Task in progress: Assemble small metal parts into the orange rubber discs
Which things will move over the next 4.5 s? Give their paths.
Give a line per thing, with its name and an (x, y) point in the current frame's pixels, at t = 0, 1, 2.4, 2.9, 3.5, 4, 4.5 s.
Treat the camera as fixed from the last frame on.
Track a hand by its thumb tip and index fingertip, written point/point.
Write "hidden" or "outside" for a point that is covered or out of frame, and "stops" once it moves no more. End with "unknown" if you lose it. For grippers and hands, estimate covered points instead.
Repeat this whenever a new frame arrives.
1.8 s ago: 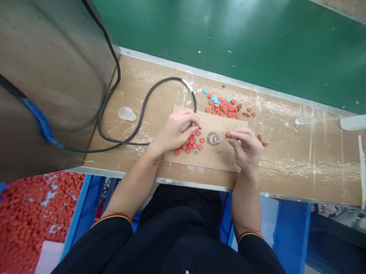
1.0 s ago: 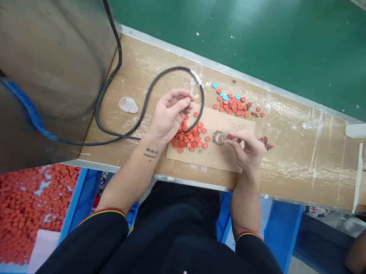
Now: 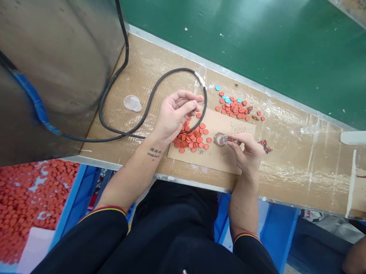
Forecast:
orange rubber disc: (196, 101) (195, 103) (196, 101) (206, 107) (237, 144) (239, 148) (239, 149)
small metal part with red band: (229, 139) (230, 139) (229, 139) (240, 140) (259, 151) (254, 153) (255, 153)
left hand: (199, 103)/(193, 99) (198, 105)/(196, 98) (199, 106)/(199, 99) (210, 110)/(206, 101) (240, 153)/(238, 138) (242, 155)/(237, 147) (242, 155)/(240, 143)
right hand: (227, 140)/(227, 139) (227, 141)/(227, 139) (227, 140)/(227, 139) (237, 142)/(243, 139) (259, 157)/(268, 152) (256, 158)/(262, 156) (259, 158)/(256, 152)

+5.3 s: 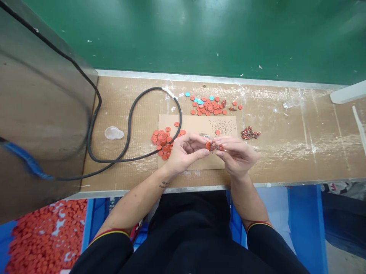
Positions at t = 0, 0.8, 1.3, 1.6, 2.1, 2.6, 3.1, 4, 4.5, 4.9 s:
orange rubber disc: (208, 145) (209, 147) (209, 147) (210, 146) (210, 148) (210, 148) (210, 147) (208, 148) (208, 148) (187, 128)
small metal part with red band: (216, 147) (216, 148) (215, 149) (216, 148) (216, 149) (217, 149) (217, 149) (216, 149) (216, 149) (221, 138)
left hand: (213, 156)/(206, 146) (214, 154)/(209, 148) (212, 154)/(210, 150) (211, 153)/(209, 149) (212, 156)/(211, 151) (212, 154)/(211, 150) (211, 155)/(210, 150) (211, 154)/(207, 145) (212, 155)/(208, 146) (190, 132)/(184, 125)
right hand: (214, 153)/(220, 149) (212, 153)/(217, 151) (213, 154)/(219, 152) (214, 152)/(218, 153) (215, 153)/(219, 153) (213, 152)/(221, 148) (214, 152)/(219, 153) (212, 153)/(219, 151) (211, 153)/(220, 151) (219, 139)/(221, 137)

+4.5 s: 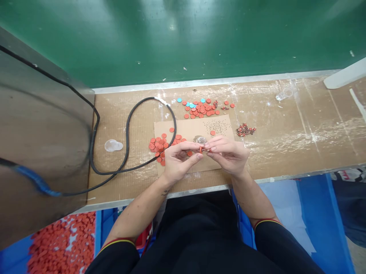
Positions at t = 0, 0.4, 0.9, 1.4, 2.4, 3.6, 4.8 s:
orange rubber disc: (200, 150) (178, 133) (168, 128) (169, 128) (199, 147) stops
small metal part with red band: (207, 150) (213, 139) (203, 139) (200, 140) (216, 147) (206, 146) (205, 150)
left hand: (204, 156)/(201, 148) (180, 136)/(176, 130) (168, 130)/(167, 127) (170, 129)/(169, 126) (201, 153)/(199, 145) (201, 150)/(200, 148) (201, 153)/(199, 150)
right hand: (204, 154)/(209, 152) (211, 140)/(212, 138) (204, 139)/(202, 139) (203, 139)/(200, 140) (217, 148)/(222, 148) (207, 148)/(207, 149) (206, 153)/(207, 154)

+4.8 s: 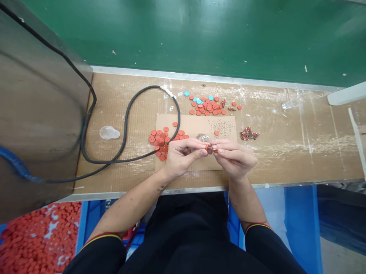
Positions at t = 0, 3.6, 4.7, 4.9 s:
left hand: (209, 153)/(206, 150) (240, 218)/(247, 219) (228, 216)/(235, 208) (227, 215)/(234, 208)
right hand: (212, 154)/(216, 155) (240, 191)/(237, 186) (234, 190)/(231, 184) (232, 190)/(228, 184)

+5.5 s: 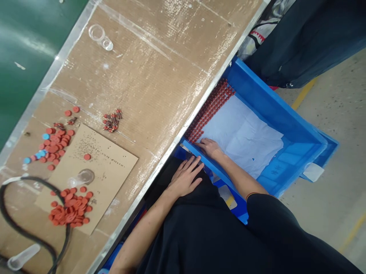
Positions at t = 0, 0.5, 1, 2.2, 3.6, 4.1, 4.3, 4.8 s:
right hand: (200, 147)/(194, 144) (207, 132)/(204, 129) (201, 127)/(200, 128) (205, 125)/(203, 123) (209, 123)/(206, 121) stops

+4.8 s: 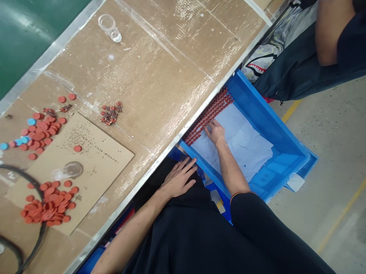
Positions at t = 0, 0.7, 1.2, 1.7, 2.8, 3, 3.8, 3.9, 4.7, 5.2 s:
right hand: (205, 127)/(204, 126) (205, 128)/(205, 126) (205, 137)/(201, 135) (206, 136)/(201, 133) (209, 124)/(207, 123) stops

